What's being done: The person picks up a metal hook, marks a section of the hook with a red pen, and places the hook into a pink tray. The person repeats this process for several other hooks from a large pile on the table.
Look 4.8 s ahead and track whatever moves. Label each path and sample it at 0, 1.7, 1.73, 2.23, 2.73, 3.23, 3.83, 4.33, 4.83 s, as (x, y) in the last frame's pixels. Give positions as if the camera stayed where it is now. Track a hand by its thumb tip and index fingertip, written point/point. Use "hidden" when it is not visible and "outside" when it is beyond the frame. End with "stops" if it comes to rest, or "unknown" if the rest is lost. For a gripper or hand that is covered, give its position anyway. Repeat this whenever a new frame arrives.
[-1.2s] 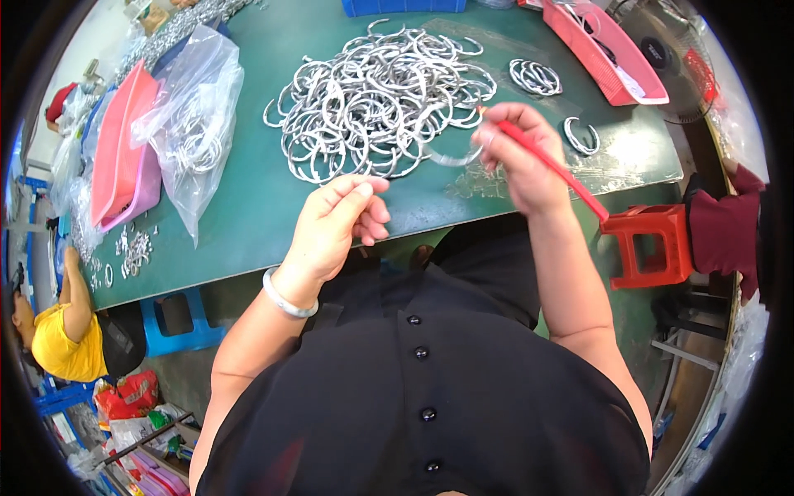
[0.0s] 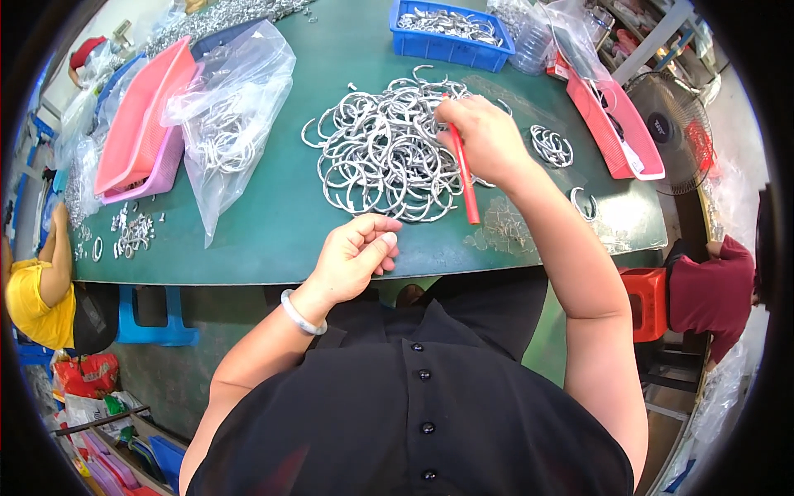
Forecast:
red pen: (464, 171) (461, 114) (464, 116) (440, 251) (441, 257) (488, 261) (490, 266) (489, 269) (489, 274)
curved metal hook: hidden (423, 64) (419, 69) (394, 232) (404, 232) (405, 231) (420, 236) stops
left hand: (389, 237)/(399, 228) (392, 238)/(403, 229) (391, 237)/(403, 229) (357, 210)/(379, 215) (373, 227)/(387, 217) (377, 226)/(388, 214) (388, 239)/(402, 220) (390, 247)/(407, 230) (385, 243)/(399, 229)
right hand: (445, 134)/(446, 120) (448, 77)/(446, 71) (447, 78)/(446, 73) (445, 228)/(429, 223) (450, 233)/(440, 226) (459, 227)/(470, 211) (453, 235)/(470, 218) (454, 240)/(472, 224) (455, 241)/(472, 230)

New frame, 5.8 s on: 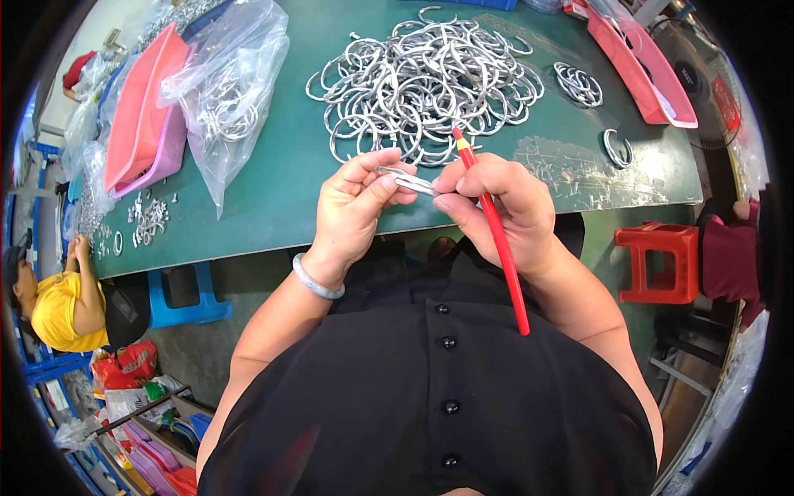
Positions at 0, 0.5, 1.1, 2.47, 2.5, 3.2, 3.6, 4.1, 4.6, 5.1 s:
red pen: (495, 229) (505, 218) (514, 202) (506, 185) (506, 186) (509, 184) (513, 183) stops
curved metal hook: (408, 181) (413, 175) (359, 173) hidden hidden hidden hidden hidden hidden hidden
curved metal hook: hidden hidden hidden hidden hidden (379, 60) (374, 57) (367, 64) (374, 46) (401, 22)
left hand: (390, 176)/(397, 152) (394, 169)/(406, 163) (386, 157)/(397, 166) (191, 43)/(183, 40) (206, 39)/(199, 34) (366, 63)/(370, 55) (356, 60)/(357, 63) (361, 73)/(361, 72) (361, 69)/(363, 64) (378, 56)/(380, 53)
right hand: (447, 197)/(464, 185) (440, 190)/(463, 159) (469, 160)/(478, 155) (484, 150)/(487, 131) (485, 150)/(488, 131) (486, 149)/(488, 132) stops

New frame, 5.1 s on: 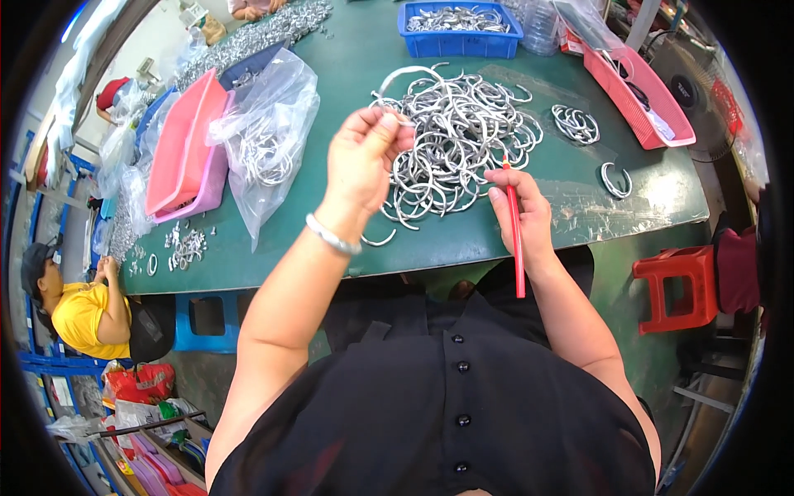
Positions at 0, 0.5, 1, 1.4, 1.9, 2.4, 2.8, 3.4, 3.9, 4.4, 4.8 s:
red pen: (515, 226) (525, 235) (533, 235) (534, 241) (534, 233) (521, 240) (518, 244) (531, 237) (531, 240) (532, 245) (536, 237)
curved metal hook: (409, 87) (458, 174) (451, 210) stops
left hand: (392, 118)/(394, 116) (444, 202)/(446, 197) (428, 202)/(439, 201) (423, 207)/(438, 205) (419, 207)/(436, 207) (424, 210)/(436, 210) (429, 216)/(439, 213) (418, 206)/(434, 209) (422, 211)/(435, 212) (420, 213)/(434, 209) (411, 208)/(434, 204)
right hand: (493, 192)/(494, 178) (475, 197)/(486, 183) (480, 214)/(484, 197) (480, 215)/(489, 196) (480, 211)/(485, 193) (472, 222)/(479, 195) (469, 225)/(479, 195) (480, 210)/(482, 195) stops

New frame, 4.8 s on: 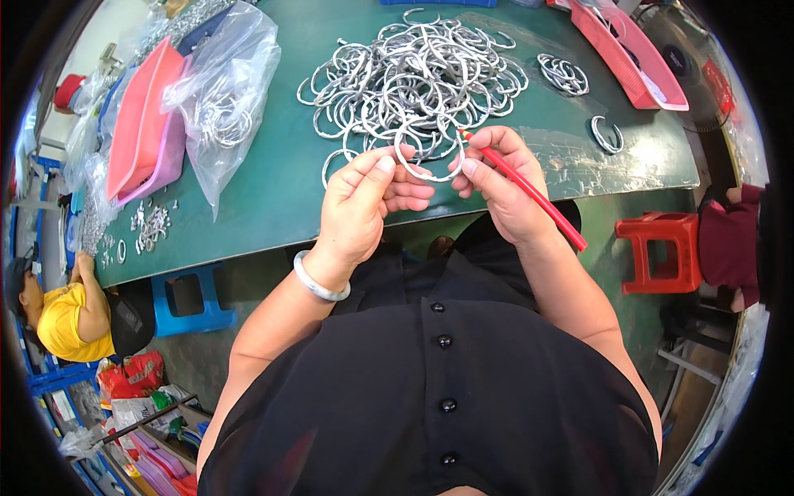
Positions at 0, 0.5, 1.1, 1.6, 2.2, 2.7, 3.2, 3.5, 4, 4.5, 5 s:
red pen: (527, 188) (528, 185) (531, 175) (533, 180) (525, 200) (513, 209) (514, 197) (515, 194) (516, 191) (514, 199) (514, 198)
curved metal hook: (429, 156) (430, 156) (429, 157) (431, 159) (427, 167) (395, 170) (372, 182) (362, 177) (343, 166) (161, 53) hidden
left hand: (384, 156)/(411, 151) (388, 156)/(415, 154) (384, 146)/(407, 160) (390, 151)/(411, 162) (400, 156)/(419, 166) (399, 152)/(413, 161) (397, 153)/(411, 168) (390, 152)/(403, 165) (368, 137)/(386, 151) (147, 54)/(147, 60) (209, 47)/(204, 46)
right hand: (469, 160)/(472, 143) (469, 159)/(472, 142) (474, 155)/(475, 142) (474, 157)/(475, 142) (461, 172)/(470, 146) (453, 179)/(460, 158) (464, 168)/(465, 153) (465, 165)/(465, 152) (469, 167)/(468, 156) (468, 177)/(467, 167) (468, 179)/(468, 167)

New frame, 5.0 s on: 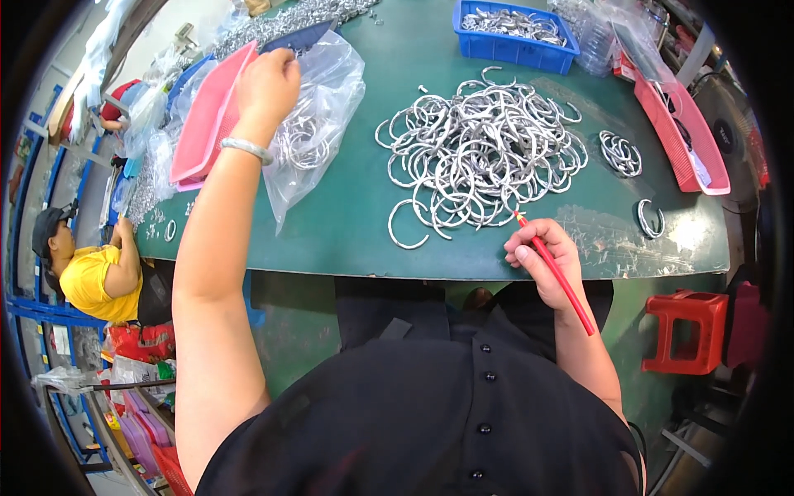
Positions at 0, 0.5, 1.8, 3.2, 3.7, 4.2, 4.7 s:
red pen: (557, 273) (558, 271) (553, 261) (566, 259) (557, 270) (559, 289) (553, 287)
curved metal hook: (406, 224) (403, 227) (483, 258) (483, 242) (479, 247) stops
left hand: (302, 66)/(296, 63) (400, 208)/(390, 206) (486, 240)/(499, 258) (462, 222)/(468, 231) (463, 228)/(463, 242) (471, 235)/(467, 248) (470, 235)/(465, 249)
right hand: (520, 249)/(522, 237) (522, 247)/(523, 237) (504, 228)/(508, 218) (520, 229)/(523, 216) (520, 233)/(514, 220) (512, 272)/(524, 275) (508, 270)/(520, 273)

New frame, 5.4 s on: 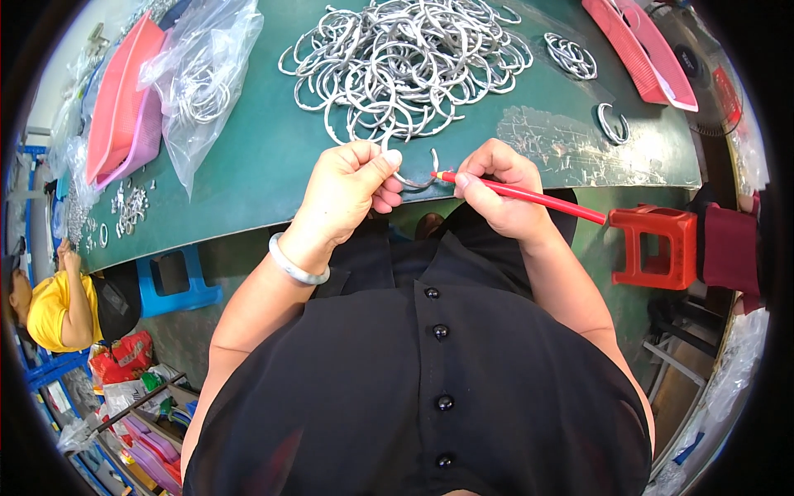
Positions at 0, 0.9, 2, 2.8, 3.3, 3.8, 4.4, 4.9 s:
red pen: (521, 195) (518, 184) (491, 232) (510, 213) (510, 210) (610, 69) (507, 47) (398, 32)
curved metal hook: (409, 167) (412, 162) (390, 163) (433, 188) (436, 181) (568, 39) hidden hidden
left hand: (395, 152)/(396, 167) (380, 156)/(392, 167) (365, 160)/(381, 143) (381, 207)/(408, 193) (391, 193)/(409, 176) (376, 164)/(381, 147) (380, 168)/(385, 154) (383, 171)/(387, 159)
right hand: (464, 179)/(476, 182) (450, 164)/(454, 141) (440, 183)/(441, 174) (468, 168)/(473, 146) (469, 167)/(473, 151) (592, 53)/(595, 44) (468, 13)/outside (397, 11)/(381, 7)

